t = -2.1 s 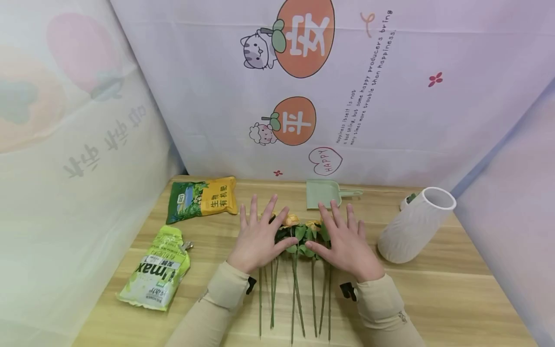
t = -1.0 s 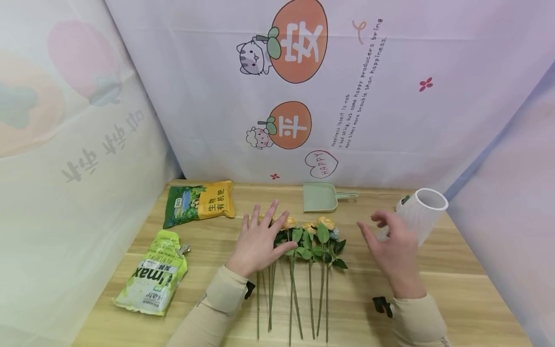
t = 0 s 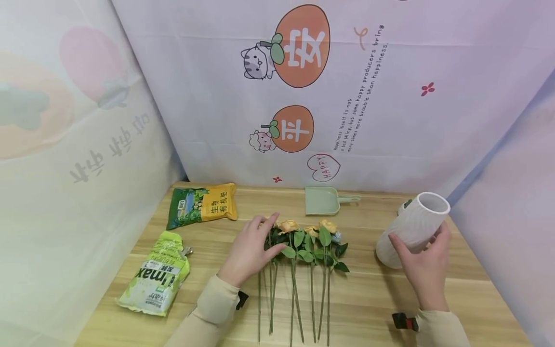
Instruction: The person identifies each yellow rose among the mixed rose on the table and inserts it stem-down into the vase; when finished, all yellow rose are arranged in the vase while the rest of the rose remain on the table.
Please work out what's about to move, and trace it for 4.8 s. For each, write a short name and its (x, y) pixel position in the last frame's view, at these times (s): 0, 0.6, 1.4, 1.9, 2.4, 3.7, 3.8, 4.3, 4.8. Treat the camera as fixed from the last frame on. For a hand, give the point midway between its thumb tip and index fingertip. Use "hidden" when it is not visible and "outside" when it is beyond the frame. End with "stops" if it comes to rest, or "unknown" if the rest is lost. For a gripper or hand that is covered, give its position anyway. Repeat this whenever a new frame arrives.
yellow rose: (271, 269) (271, 269) (278, 259) (294, 218) (386, 149) (421, 181) (422, 182) (427, 185) (433, 184)
left hand: (287, 229) (280, 271) (285, 266) (300, 228) (395, 165) (430, 185) (430, 187) (430, 194) (429, 193)

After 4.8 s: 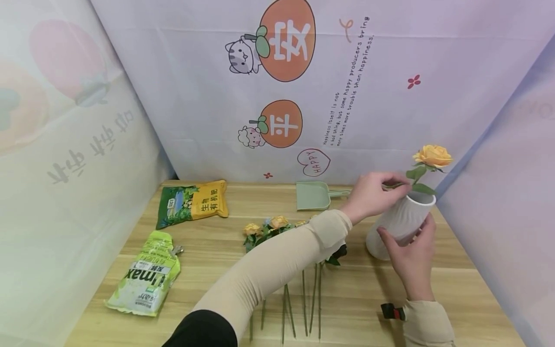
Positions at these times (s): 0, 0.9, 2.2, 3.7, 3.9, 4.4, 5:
yellow rose: (287, 292) (287, 292) (287, 292) (285, 256) (285, 246) (317, 177) (390, 118)
left hand: (416, 186) (303, 227) (282, 267) (293, 263) (294, 253) (327, 184) (400, 124)

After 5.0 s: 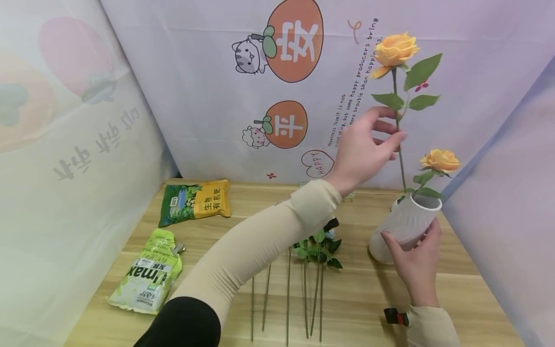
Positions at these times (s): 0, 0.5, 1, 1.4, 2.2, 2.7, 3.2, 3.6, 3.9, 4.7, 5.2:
yellow rose: (398, 120) (418, 141) (417, 167) (415, 176) stops
yellow rose: (253, 284) (253, 284) (253, 284) (253, 284) (253, 284) (253, 284) (253, 284) (253, 284) (253, 284) (253, 284) (251, 271)
left hand: (408, 127) (427, 150) (425, 175) (424, 184) (416, 189) (375, 200) (320, 224) (278, 249) (269, 258) (266, 275) (264, 278)

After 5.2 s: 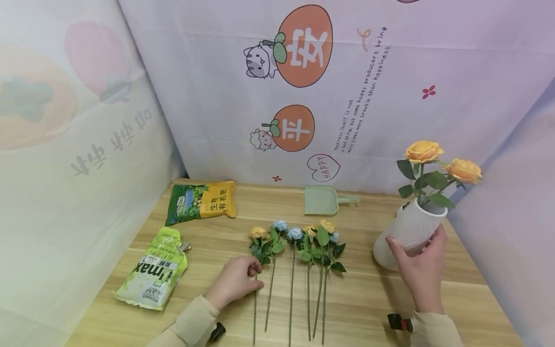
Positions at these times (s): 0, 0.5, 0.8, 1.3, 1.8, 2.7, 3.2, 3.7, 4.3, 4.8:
yellow rose: (257, 270) (254, 269) (253, 268) (255, 262) (259, 237) (344, 148) (412, 124) (422, 139) (424, 140) (427, 165)
left hand: (268, 279) (262, 276) (260, 265) (260, 272) (266, 246) (353, 161) (425, 132) (432, 150) (434, 150) (431, 178)

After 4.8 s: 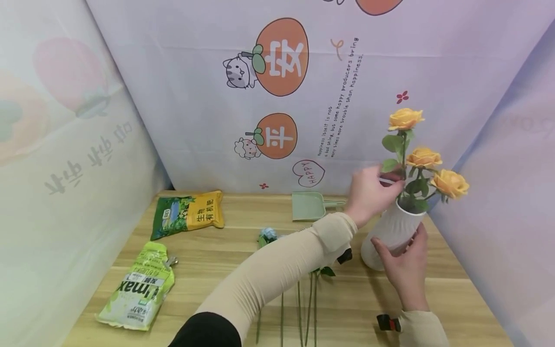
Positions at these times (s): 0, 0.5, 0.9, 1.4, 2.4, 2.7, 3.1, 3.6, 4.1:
yellow rose: (404, 166) (402, 185) stops
left hand: (408, 179) (407, 195) (407, 200) (402, 199) (328, 209) (313, 233) (312, 261) (318, 276) (319, 275)

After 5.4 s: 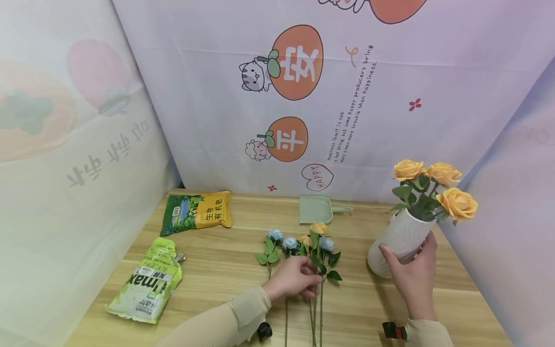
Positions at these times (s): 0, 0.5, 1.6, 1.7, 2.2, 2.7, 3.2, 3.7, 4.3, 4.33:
yellow rose: (317, 266) (315, 241) (372, 137) (385, 136) (402, 159) (405, 173) (403, 182) (406, 188) (410, 190) (410, 190)
left hand: (326, 278) (324, 251) (385, 148) (397, 147) (414, 169) (413, 185) (412, 194) (411, 199) (412, 208) (411, 209)

